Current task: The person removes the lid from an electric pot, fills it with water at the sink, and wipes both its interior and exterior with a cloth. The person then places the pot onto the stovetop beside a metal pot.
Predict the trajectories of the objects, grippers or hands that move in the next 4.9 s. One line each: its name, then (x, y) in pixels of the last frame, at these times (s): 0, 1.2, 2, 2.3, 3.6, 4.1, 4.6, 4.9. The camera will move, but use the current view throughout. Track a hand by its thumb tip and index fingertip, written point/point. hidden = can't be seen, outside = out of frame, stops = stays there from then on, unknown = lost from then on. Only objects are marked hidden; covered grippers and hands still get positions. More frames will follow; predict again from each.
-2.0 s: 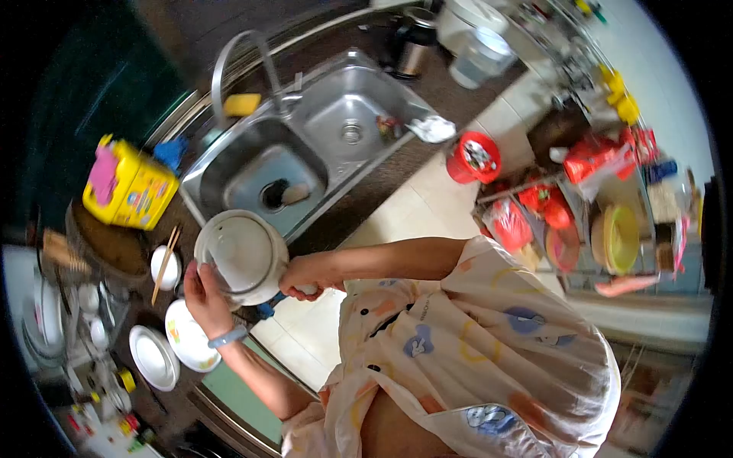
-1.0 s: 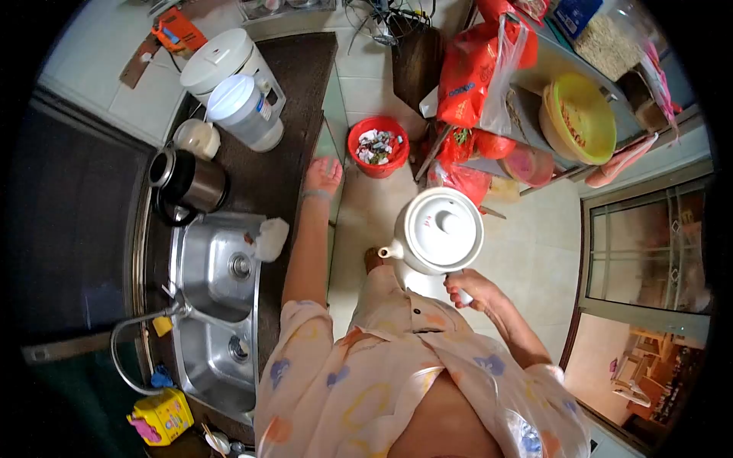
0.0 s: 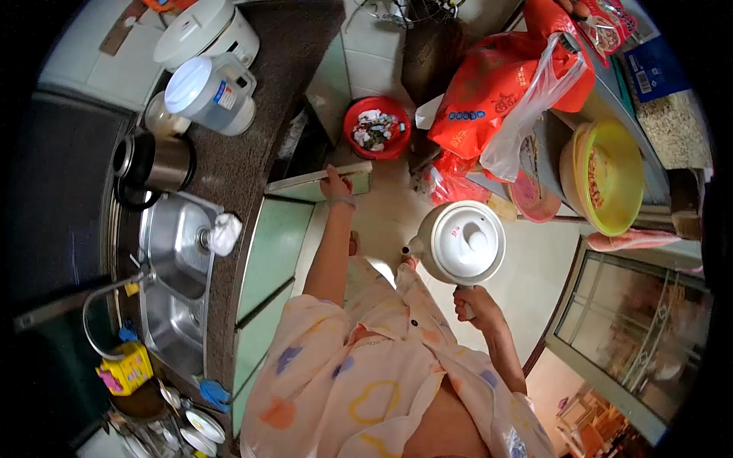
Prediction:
white ceramic teapot with lid: (460, 243) (340, 166) (351, 152) (358, 155) (342, 131) (319, 143) (302, 157) (301, 148)
green cabinet door: (321, 183) (296, 221) (297, 195) stops
pan with light blue handle: hidden hidden hidden hidden (304, 134) (318, 149) (332, 162) (339, 170)
left hand: (329, 165)/(333, 174) (302, 244)/(286, 238) (291, 164)/(282, 160) (278, 165)/(270, 164) (315, 150)/(302, 146) (351, 165)/(342, 161) (360, 168)/(356, 167) (362, 162)/(361, 162)
right hand: (456, 295)/(461, 296) (361, 196)/(368, 202) (371, 178)/(375, 180) (377, 180)/(381, 181) (362, 160)/(363, 159) (342, 166)/(343, 166) (324, 166)/(324, 162) (310, 158)/(314, 157)

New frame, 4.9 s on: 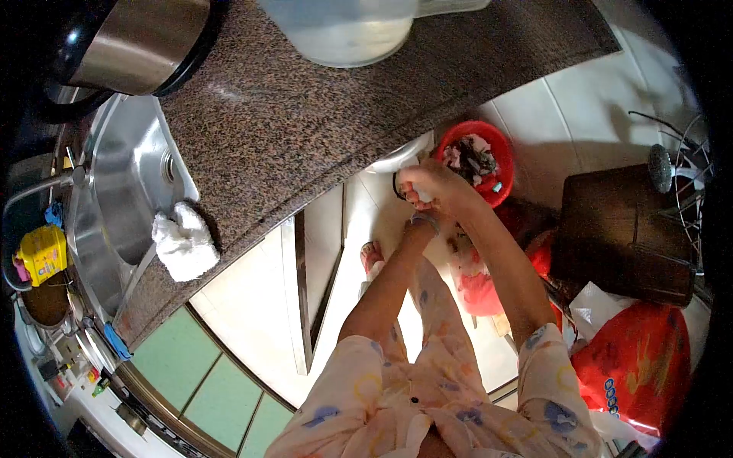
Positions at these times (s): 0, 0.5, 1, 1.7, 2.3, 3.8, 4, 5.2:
green cabinet door: (317, 269) (317, 269) (317, 269) (317, 269) (317, 269) (346, 283) (385, 264) (355, 228)
pan with light blue handle: (407, 189) (412, 196) (408, 196) (399, 197) (392, 160) hidden hidden hidden
left hand: (440, 207)/(438, 202) (446, 195)/(440, 188) (439, 185)/(432, 183) (417, 169)/(419, 159) (383, 127)/(376, 115) (347, 315)/(332, 320) (405, 269)/(397, 280) (334, 344)/(323, 331)
right hand: (402, 184)/(408, 186) (376, 131)/(383, 138) (373, 115)/(375, 125) (420, 106)/(415, 106) (398, 135)/(394, 137) (458, 266)/(453, 259) (467, 277)/(462, 272) (476, 273)/(467, 281)

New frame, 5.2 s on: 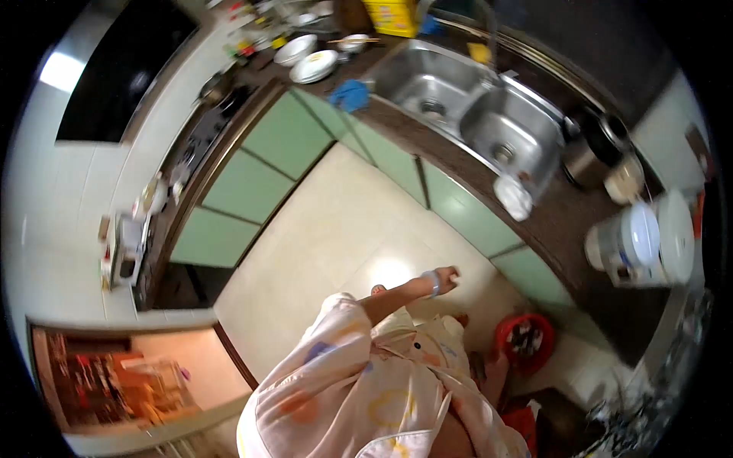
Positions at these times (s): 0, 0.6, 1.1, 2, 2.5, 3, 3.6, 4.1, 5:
green cabinet door with metal trim: (289, 135) (289, 135) (289, 135) (273, 145) (310, 130) (320, 118) (303, 116) stops
green cabinet door with dark inner side: (244, 187) (244, 187) (244, 187) (244, 187) (243, 176) (242, 171) (222, 181) stops
left hand: (455, 286)/(456, 277) (274, 306)/(274, 303) (262, 280)/(263, 279) (215, 217)/(216, 215) (219, 156)/(221, 154) (224, 156)/(223, 155) (228, 182)/(228, 187) (226, 180)/(228, 183) (228, 176)/(225, 184)
right hand: (504, 351)/(497, 349) (378, 214)/(378, 215) (243, 142)/(244, 142) (239, 138)/(238, 140) (284, 133)/(290, 134) (308, 115)/(313, 108) (252, 139)/(254, 138) (241, 163)/(240, 168) (253, 153)/(253, 157)

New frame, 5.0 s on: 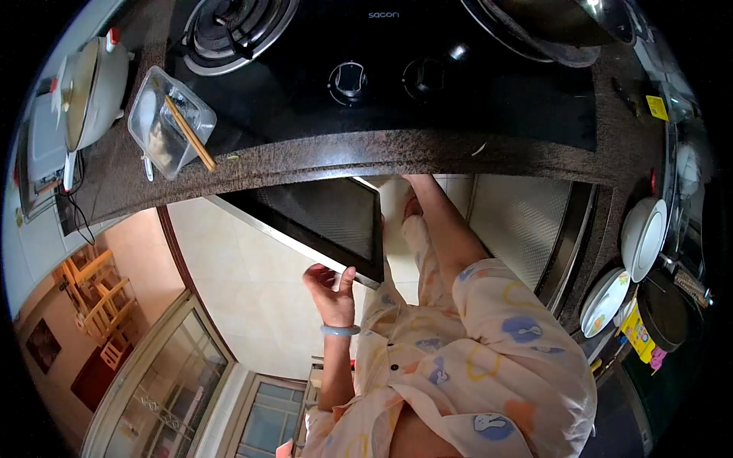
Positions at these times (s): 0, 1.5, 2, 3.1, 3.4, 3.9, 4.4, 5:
white electric pot with black interior: hidden hidden (420, 185) (527, 419) (551, 415) (557, 396) (551, 378) (551, 374)
glass pot lid with gray and blue handle: hidden hidden hidden (529, 419) (553, 416) (562, 399) (559, 384) (560, 383)
green cabinet door with dark inner side: (318, 223) outside outside outside outside outside outside (347, 283)
left hand: (350, 269)/(328, 265) (360, 167)/(339, 152) (374, 152)/(350, 133) (566, 395)/(571, 370) (583, 391)/(587, 369) (585, 371)/(588, 347) (570, 378)/(574, 350) (375, 253)/(388, 258)
right hand: (403, 127)/(392, 128) (433, 169)/(435, 167) (431, 178)/(434, 175) (510, 440)/(502, 433) (541, 435)/(530, 433) (555, 413)/(546, 421) (554, 407)/(545, 414) (553, 406)/(545, 404)

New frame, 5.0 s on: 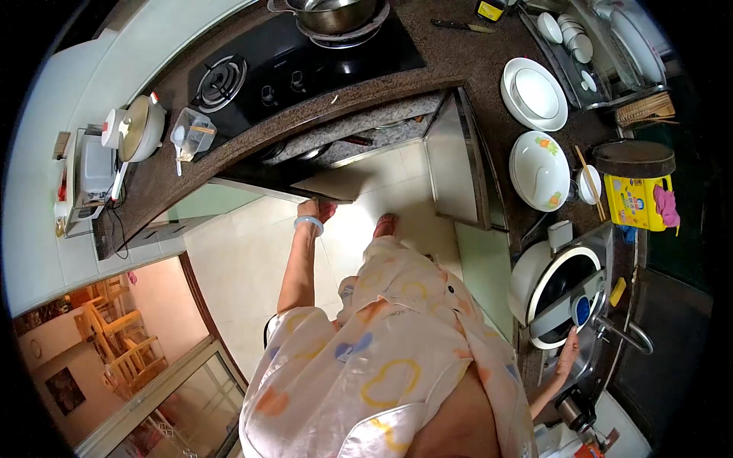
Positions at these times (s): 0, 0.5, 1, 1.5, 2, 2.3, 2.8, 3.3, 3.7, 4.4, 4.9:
white electric pot with black interior: (552, 293) (552, 297) (553, 295) (549, 293) (550, 293) (550, 293) (548, 290) (556, 290) (561, 298) (557, 287) (579, 305)
glass pot lid with gray and blue handle: (568, 299) (568, 302) (568, 302) (563, 303) (566, 301) (565, 301) (564, 303) (562, 294) (566, 296) (577, 320) (592, 317)
green cabinet door with metal trim: (456, 160) (456, 160) (456, 160) (465, 158) (434, 148) (399, 132) (394, 125) (423, 149) stops
green cabinet door with dark inner side: (281, 190) (281, 164) (287, 162) stops
left hand: (313, 194)/(325, 199) (320, 126)/(322, 124) (348, 129)/(345, 126) (492, 202)/(472, 188) (432, 202)/(420, 193) (351, 147)/(347, 146) (336, 125)/(337, 133) (455, 160)/(452, 154) (573, 232)/(561, 203) (572, 236)/(561, 232) (559, 288)/(544, 277)
right hand: (573, 329)/(564, 333) (573, 330)/(566, 328) (573, 329)/(567, 327) (571, 332)/(565, 330) (573, 328)/(564, 330) (574, 328)/(568, 326) (572, 331)/(566, 330) (575, 329)/(565, 330) (575, 332)/(593, 330) (574, 316)/(591, 307) (595, 312)/(607, 301)

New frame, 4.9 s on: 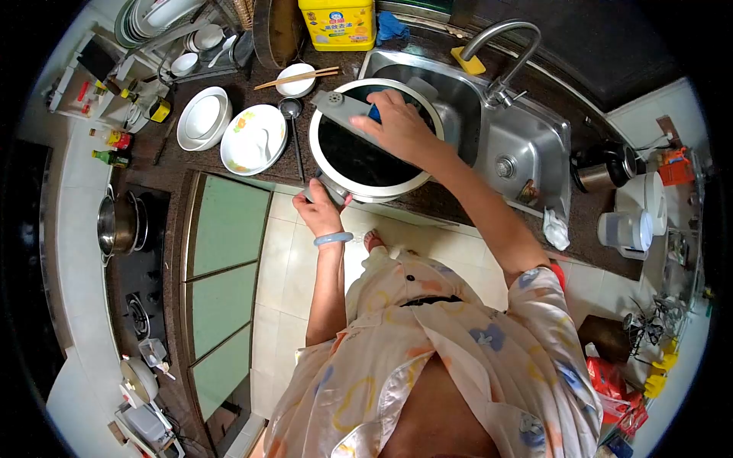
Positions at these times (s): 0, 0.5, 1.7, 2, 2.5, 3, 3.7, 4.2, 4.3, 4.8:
white electric pot with black interior: (376, 142) (374, 142) (376, 142) (375, 142) (372, 145) (368, 145) (358, 153) (366, 148) (366, 148) (371, 141)
glass pot lid with gray and blue handle: (376, 134) (373, 136) (503, 139) (552, 178) (570, 223) (548, 173) (519, 162) (511, 163) (511, 163) (506, 167)
left hand: (312, 178)/(308, 187) (324, 183)/(311, 192) (323, 182)/(311, 188) (324, 183)/(306, 189) (324, 182)/(309, 190) (321, 184)/(305, 190) (315, 188)/(301, 194) (318, 183)/(310, 187) (319, 181)/(310, 188) (328, 180)/(324, 178)
right hand: (356, 133)/(369, 103) (359, 131)/(381, 106) (520, 134)/(522, 108) (563, 176)/(570, 158) (575, 223)/(583, 210) (554, 171)/(557, 155) (519, 156)/(525, 145) (508, 159)/(518, 146) (509, 159)/(517, 148) (512, 144)/(515, 135)

